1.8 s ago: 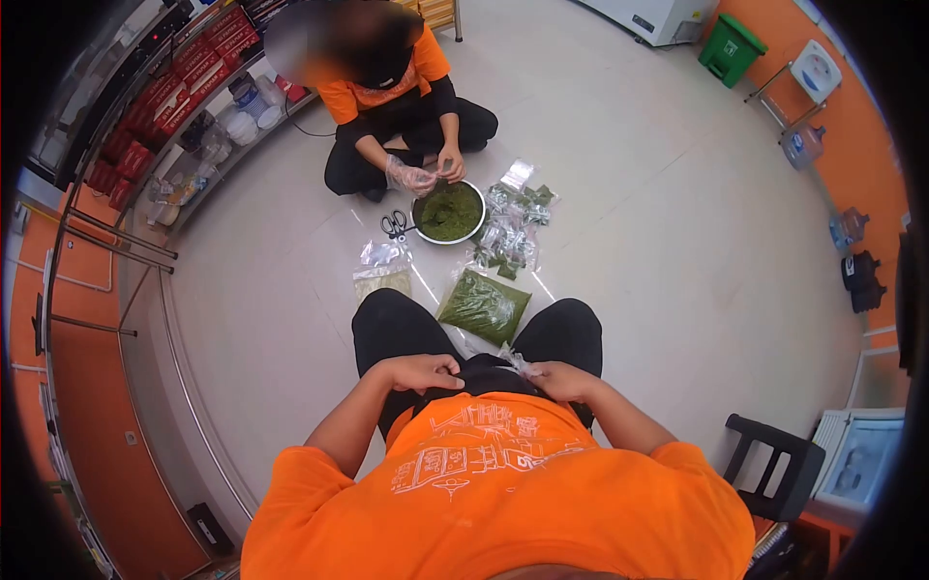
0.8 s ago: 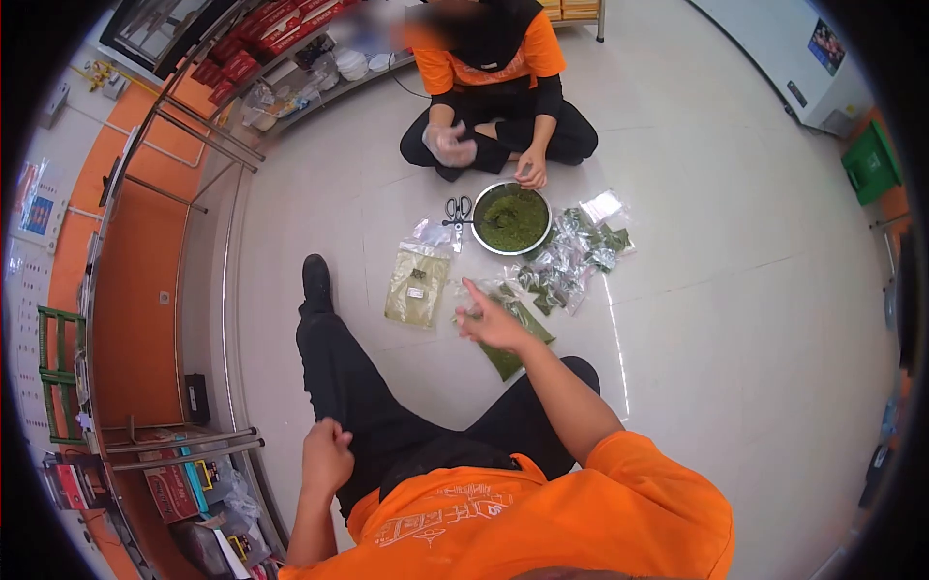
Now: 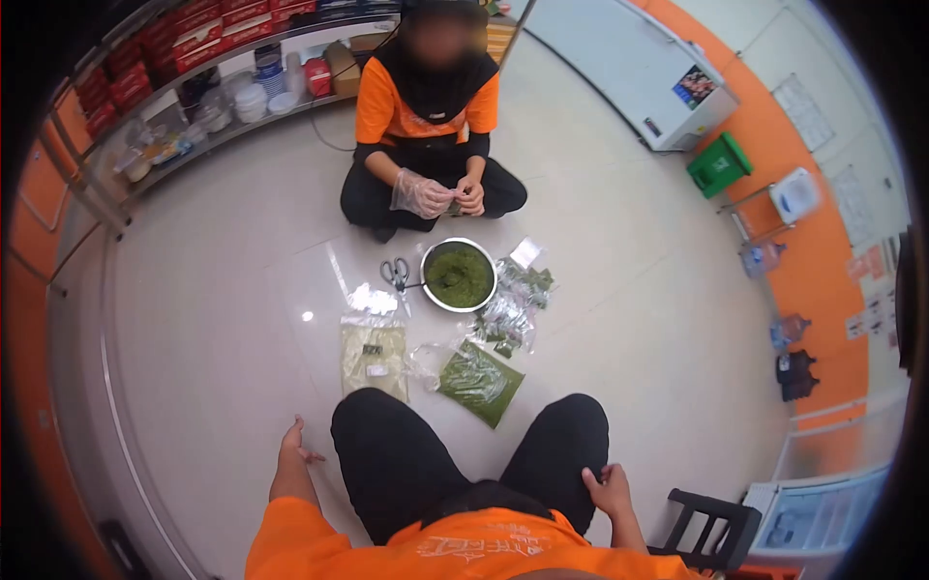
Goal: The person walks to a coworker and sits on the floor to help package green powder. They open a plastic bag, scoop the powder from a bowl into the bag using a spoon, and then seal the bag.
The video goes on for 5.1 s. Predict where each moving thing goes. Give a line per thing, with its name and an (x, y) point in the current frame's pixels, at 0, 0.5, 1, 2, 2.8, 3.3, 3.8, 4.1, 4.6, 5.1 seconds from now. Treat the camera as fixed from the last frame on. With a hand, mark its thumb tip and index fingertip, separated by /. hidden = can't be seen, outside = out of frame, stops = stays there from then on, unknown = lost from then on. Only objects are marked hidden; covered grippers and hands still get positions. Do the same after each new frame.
small clear zip bag: hidden hidden hidden (391, 296) (448, 327) (445, 327) (438, 333) (439, 334) (443, 332) (446, 336)
small clear zip bag: hidden hidden hidden (388, 296) (435, 326) (413, 336) hidden hidden hidden hidden
left hand: (302, 416)/(303, 427) (309, 401)/(312, 415) (303, 400)/(312, 416) (454, 384)/(426, 379) (429, 329)/(430, 324) (404, 333)/(395, 319) (438, 330)/(434, 333) (438, 336)/(434, 334) (442, 342)/(433, 339) (447, 345)/(436, 317)
right hand: (587, 473)/(604, 474) (557, 570)/(570, 579) (489, 431)/(501, 425) (392, 308)/(390, 309) (461, 328)/(461, 311) (454, 331)/(453, 332) (443, 338)/(445, 339) (443, 336)/(444, 336) stops

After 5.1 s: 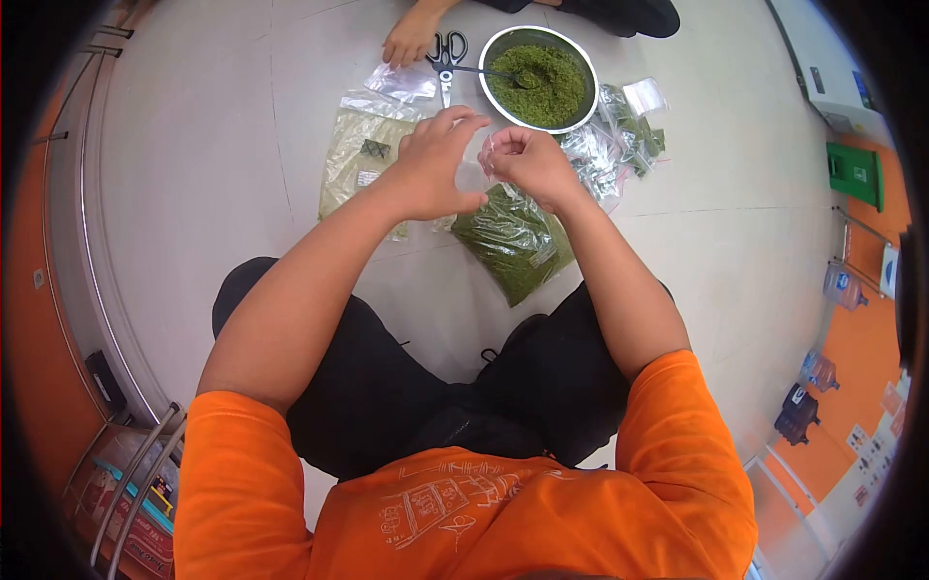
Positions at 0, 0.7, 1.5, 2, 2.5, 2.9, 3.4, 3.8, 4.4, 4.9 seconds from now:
black long-handled spoon: (482, 71) (482, 71) (457, 112) (551, 75) (509, 114) (543, 118) (563, 117) (590, 98) (596, 87) (592, 77)
small clear zip bag: (485, 159) (468, 171) (427, 140) (429, 128) (435, 126) (438, 127) (456, 123) (479, 95) (519, 90) (514, 79)
left hand: (478, 175)/(474, 122) (473, 184)/(460, 148) (430, 159)/(411, 133) (441, 145)/(416, 120) (448, 145)/(419, 116) (449, 146)/(423, 117) (464, 142)/(443, 113) (494, 112)/(478, 84) (532, 108)/(516, 77) (526, 91)/(516, 63)
right hand: (488, 160)/(489, 153) (467, 173)/(465, 162) (462, 116)/(469, 110) (551, 70)/(557, 75) (508, 113)/(509, 116) (569, 121)/(560, 121) (585, 130)/(579, 126) (621, 115)/(611, 113) (611, 102)/(599, 98) (585, 111)/(580, 105)

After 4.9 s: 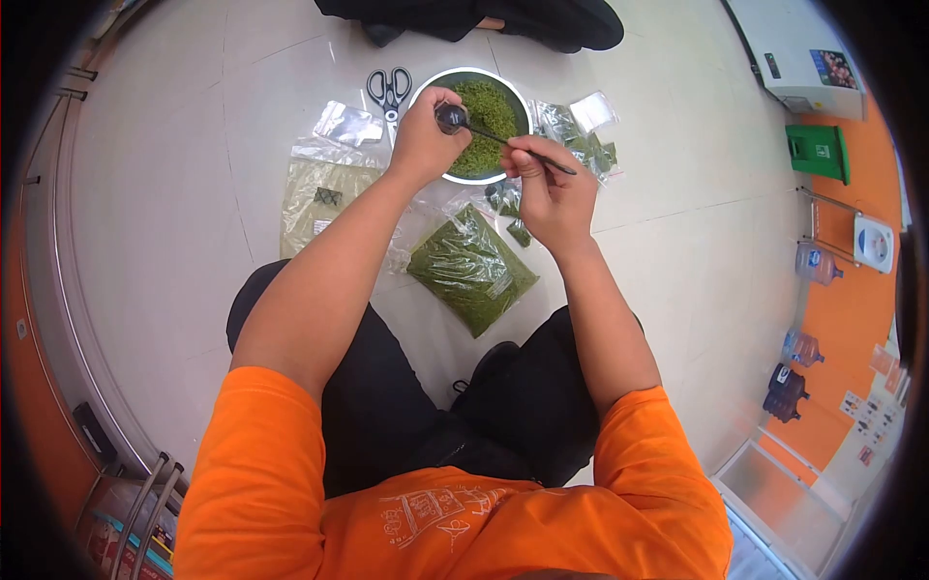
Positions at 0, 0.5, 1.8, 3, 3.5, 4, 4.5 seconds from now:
black long-handled spoon: (504, 141) (518, 135) (409, 145) stops
small clear zip bag: (451, 120) (401, 130) (373, 172) stops
small clear zip bag: hidden (393, 200) (420, 198) (407, 209) (412, 202) (415, 185) (406, 194)
left hand: (465, 131)/(454, 102) (421, 135)/(403, 114) (392, 198)/(379, 185) (401, 214)/(386, 226) (405, 201)/(386, 208) (416, 206)/(401, 174) (415, 222)/(397, 164)
right hand: (518, 153)/(513, 146) (549, 125)/(536, 127) (433, 204)/(432, 205) (417, 210)/(423, 210) (420, 203)/(423, 196) (429, 187)/(436, 178) (415, 197)/(419, 191)

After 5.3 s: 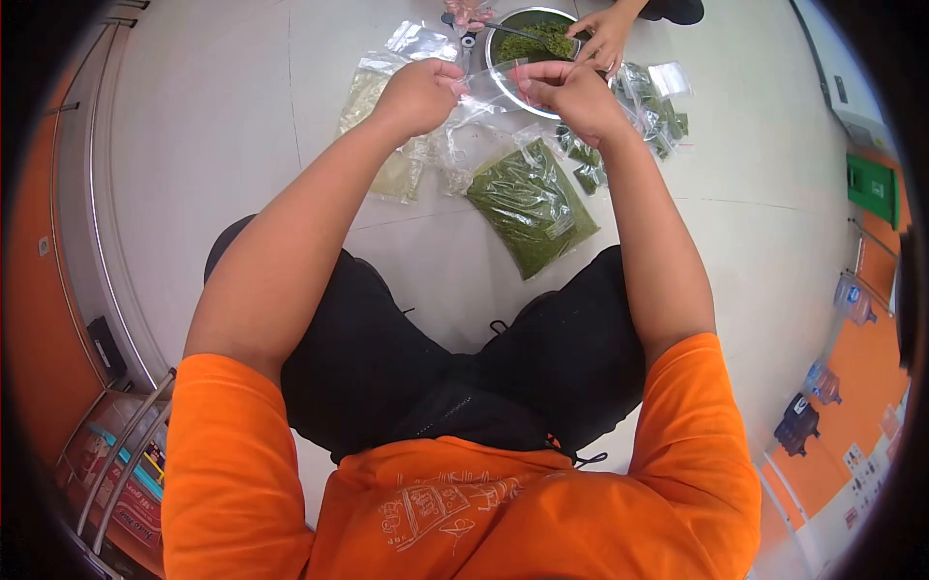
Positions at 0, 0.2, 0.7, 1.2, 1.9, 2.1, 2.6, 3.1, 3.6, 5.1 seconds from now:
black long-handled spoon: (511, 30) (511, 30) (511, 30) (511, 30) (511, 30) (511, 30) (464, 28) (470, 30) (529, 36) (562, 61)
small clear zip bag: (491, 87) (490, 102) (479, 127) (482, 129) (471, 133) (467, 136) (440, 136) (429, 134) (468, 129) (471, 126)
left hand: (459, 91)/(458, 74) (474, 125)/(474, 70) (488, 147)/(472, 114) (483, 144)/(467, 120) (466, 155)/(449, 130) (460, 157)/(446, 134) (436, 158)/(424, 137) (424, 151)/(412, 132) (465, 145)/(453, 121) (471, 143)/(452, 120)
right hand: (523, 87)/(514, 78) (499, 106)/(499, 99) (474, 126)/(475, 122) (483, 130)/(476, 127) (491, 116)/(490, 116) (507, 111)/(514, 112) (501, 66)/(507, 50) (497, 56)/(497, 49) (532, 76)/(532, 79) (544, 75)/(541, 75)

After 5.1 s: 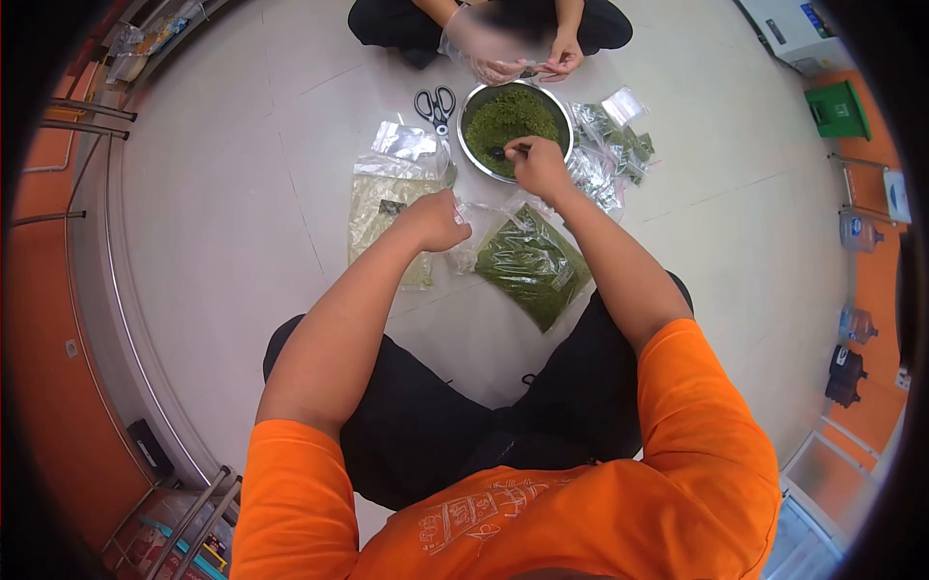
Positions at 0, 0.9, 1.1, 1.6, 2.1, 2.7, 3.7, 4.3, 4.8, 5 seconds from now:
black long-handled spoon: (518, 151) (532, 149) (531, 154) (545, 142) (564, 122) (590, 116) (572, 103) (549, 138) (556, 157) (556, 157)
small clear zip bag: (463, 213) (467, 214) (463, 212) (461, 190) (483, 138) (507, 128) (488, 148) (467, 200) stops
small clear zip bag: hidden hidden hidden hidden hidden hidden hidden (389, 136) (400, 138) (405, 123)
left hand: (467, 228)/(446, 210) (469, 229)/(448, 212) (466, 227)/(447, 209) (472, 202)/(457, 184) (501, 150)/(486, 134) (527, 141)/(508, 118) (504, 157)/(492, 136) (400, 147)/(383, 138) (392, 143)/(393, 141) (394, 130)/(396, 125)
right hand: (512, 150)/(510, 150) (538, 146)/(532, 148) (540, 149)/(535, 150) (563, 148)/(555, 146) (589, 127)/(577, 127) (592, 117)/(580, 118) (590, 106)/(578, 105) (562, 134)/(555, 138) (532, 167)/(527, 172) (502, 142)/(494, 146)

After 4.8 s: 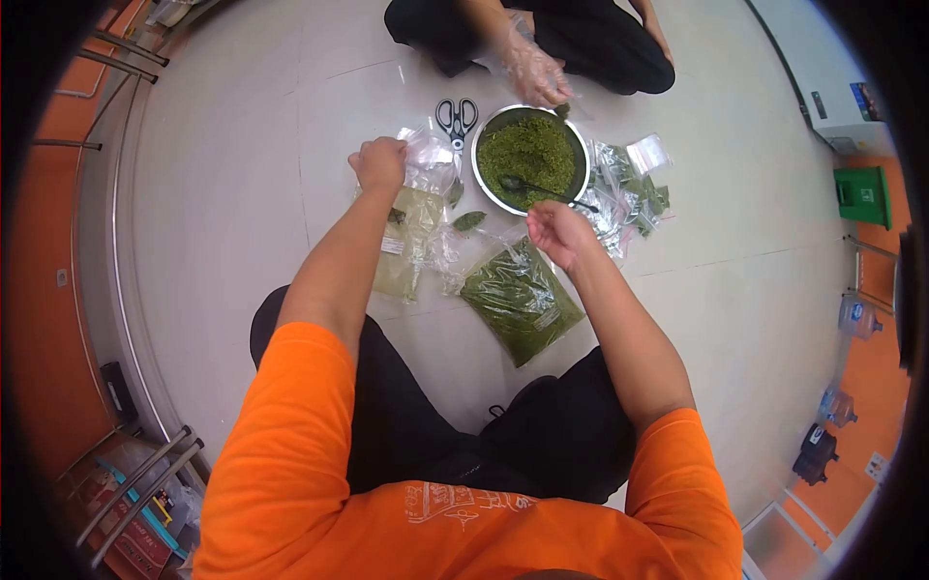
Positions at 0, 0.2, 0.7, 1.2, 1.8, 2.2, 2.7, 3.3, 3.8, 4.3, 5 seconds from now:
black long-handled spoon: (549, 193) (549, 193) (549, 193) (549, 193) (549, 193) (549, 193) (549, 193) (549, 193) (549, 191) (523, 202) (522, 170)
small clear zip bag: (412, 146) (417, 135) (477, 183) (472, 214) (471, 213) (466, 213) (464, 223) (476, 214) (454, 212) stops
left hand: (403, 150)/(405, 148) (404, 140)/(408, 135) (436, 200)/(458, 187) (466, 208)/(460, 212) (461, 212)/(461, 208) (459, 210)/(455, 212) (463, 231)/(441, 215) (473, 238)/(472, 186) (459, 225)/(448, 202) (451, 224)/(440, 200) (452, 228)/(437, 201)
right hand: (538, 204)/(533, 208) (512, 174)/(503, 176) (496, 189)/(492, 183) (469, 215)/(475, 218) (474, 218)/(479, 216) (467, 225)/(478, 223) (484, 220)/(489, 213) (482, 216)/(489, 209) (568, 192)/(586, 193) (531, 228)/(550, 237) (518, 187)/(516, 176)

